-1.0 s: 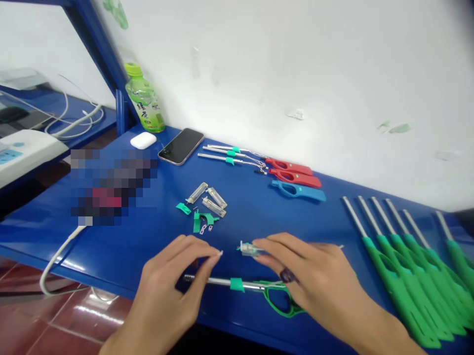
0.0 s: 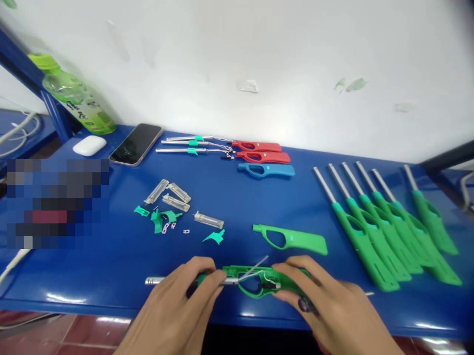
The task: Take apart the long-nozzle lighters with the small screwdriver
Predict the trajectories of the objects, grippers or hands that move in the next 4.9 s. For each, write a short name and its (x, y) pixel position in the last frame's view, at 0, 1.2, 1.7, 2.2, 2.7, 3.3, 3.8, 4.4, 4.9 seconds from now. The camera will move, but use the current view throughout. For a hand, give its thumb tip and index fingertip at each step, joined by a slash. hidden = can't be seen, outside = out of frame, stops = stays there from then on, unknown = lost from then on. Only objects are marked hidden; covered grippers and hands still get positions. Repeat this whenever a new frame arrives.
small screwdriver with dark red handle: (311, 304) (319, 308) (333, 231) (308, 211) (328, 250) (309, 248) (319, 208) (306, 210) (293, 201)
green lighter body shell: (273, 282) (278, 283) (298, 215) (282, 201) (283, 200) (283, 200) (283, 200) (280, 202) (271, 193)
green lighter cover shell: (292, 240) (292, 240) (292, 240) (292, 240) (292, 243) (281, 241) (287, 197) (279, 199) (271, 191)
metal nozzle tube with teal collar and wires: (201, 281) (199, 274) (185, 156) (189, 159) (194, 158) (191, 157) stops
teal plastic trigger: (215, 237) (215, 237) (215, 237) (215, 237) (215, 237) (215, 237) (215, 237) (211, 234) (197, 225)
left hand: (206, 287)/(224, 271) (217, 260)/(228, 254) (206, 159)/(204, 149) (203, 169)/(204, 157) (199, 167)/(200, 155) (201, 167)/(202, 155) (198, 160)/(198, 150) (224, 233)/(236, 227) (206, 227)/(217, 225)
right hand: (286, 290)/(272, 269) (307, 290)/(280, 272) (313, 222)/(304, 213) (293, 204)/(285, 195) (309, 247)/(301, 232) (296, 238)/(286, 230) (308, 200)/(297, 193) (290, 202)/(285, 196) (280, 196)/(277, 186)

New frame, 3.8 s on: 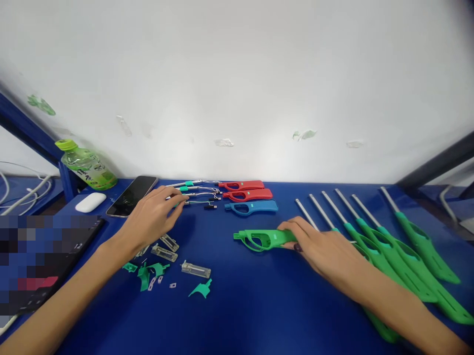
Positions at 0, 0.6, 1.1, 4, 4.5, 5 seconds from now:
small screwdriver with dark red handle: (302, 247) (294, 248) (282, 237) (311, 305) (315, 300) (310, 302)
green lighter body shell: (265, 243) (266, 242) (258, 233) (256, 226) stops
green lighter cover shell: (271, 238) (266, 239) (258, 230) (255, 223) stops
clear fuel tank: (196, 270) (196, 270) (193, 266) (190, 256) stops
teal plastic trigger: (201, 289) (199, 287) (185, 278) (179, 267) stops
green long-nozzle lighter body: (363, 301) (363, 301) (363, 301) hidden hidden (245, 311)
left hand: (188, 208)/(188, 198) (211, 285)/(223, 276) (193, 279)/(206, 275) unknown
right hand: (290, 239)/(281, 232) (278, 240)/(273, 233) (268, 233)/(265, 222) (325, 313)/(312, 323) (334, 299)/(314, 293) (319, 308)/(315, 314)

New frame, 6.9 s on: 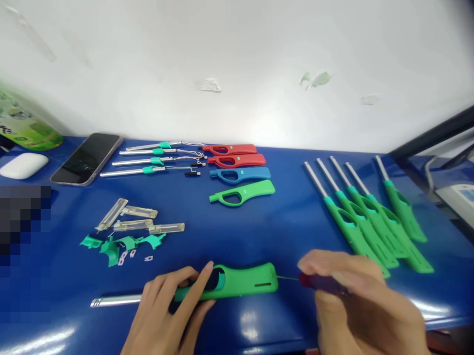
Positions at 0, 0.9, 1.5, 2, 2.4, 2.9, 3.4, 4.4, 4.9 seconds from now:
small screwdriver with dark red handle: (317, 282) (355, 298) (303, 282) (310, 292) (317, 300) (327, 312) (325, 317) (306, 314) (307, 317)
green long-nozzle lighter body: (230, 282) (229, 282) (230, 285) (229, 289) (227, 294) (262, 304) (265, 307) (256, 302) (259, 306)
metal nozzle tube with teal collar and wires: (144, 298) (144, 297) (146, 297) (153, 296) (157, 297) (158, 295) (153, 309) (158, 310) (164, 306)
teal plastic trigger: (221, 280) (220, 280) (223, 281) (225, 281) (222, 286) (251, 293) (251, 296) (242, 295) (243, 303)
left hand: (200, 296)/(211, 266) (200, 297)/(211, 265) (200, 295)/(213, 266) (204, 299)/(213, 269) (202, 303)/(206, 268) (204, 326)/(217, 290) (196, 334)/(219, 298) (208, 315)/(227, 299) (213, 311)/(227, 303)
right hand: (319, 277)/(328, 282) (346, 287)/(347, 294) (280, 275)/(278, 282) (161, 238)/(158, 243) (158, 235)/(164, 241) (284, 323)/(276, 287) (286, 324)/(277, 283) (277, 305)/(262, 276) (274, 307)/(262, 282)

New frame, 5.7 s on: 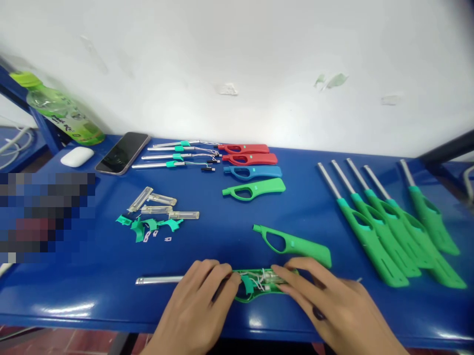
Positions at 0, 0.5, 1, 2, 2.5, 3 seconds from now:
small screwdriver with dark red handle: (322, 311) (319, 308) (319, 309) (345, 324) (340, 337) (304, 329)
green long-nozzle lighter body: (263, 283) (263, 283) (262, 284) (273, 293) (270, 291) (252, 293)
metal nozzle tube with teal collar and wires: (182, 279) (184, 281) (198, 280) (202, 280) (196, 281) (193, 283)
clear fuel tank: (276, 276) (276, 276) (276, 276) (291, 283) (275, 287) (247, 289)
left hand: (221, 291)/(240, 278) (219, 292)/(237, 281) (151, 254)/(161, 245) (239, 288)/(260, 280) (244, 292)/(259, 280) (196, 286)/(211, 294)
right hand: (293, 288)/(275, 270) (295, 285)/(275, 270) (301, 286)/(275, 270) (329, 292)/(300, 277) (302, 299)/(282, 281) (266, 292)/(250, 285)

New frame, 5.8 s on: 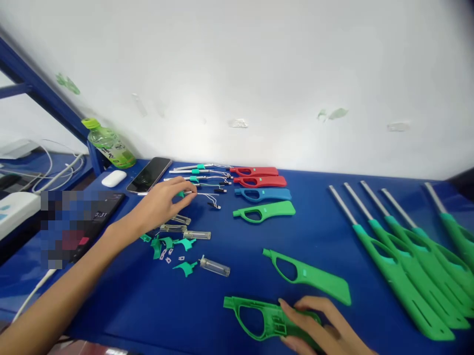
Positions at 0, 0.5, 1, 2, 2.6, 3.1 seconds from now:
small screwdriver with dark red handle: hidden hidden (375, 324) outside (343, 353) (352, 271)
green long-nozzle lighter body: hidden hidden (275, 309) (269, 310) (274, 313) (278, 249)
green lighter cover shell: (308, 275) (308, 275) (308, 275) (273, 315) (275, 308) (278, 246)
left hand: (198, 198)/(196, 194) (198, 201)/(198, 190) (201, 240)/(215, 235) unknown

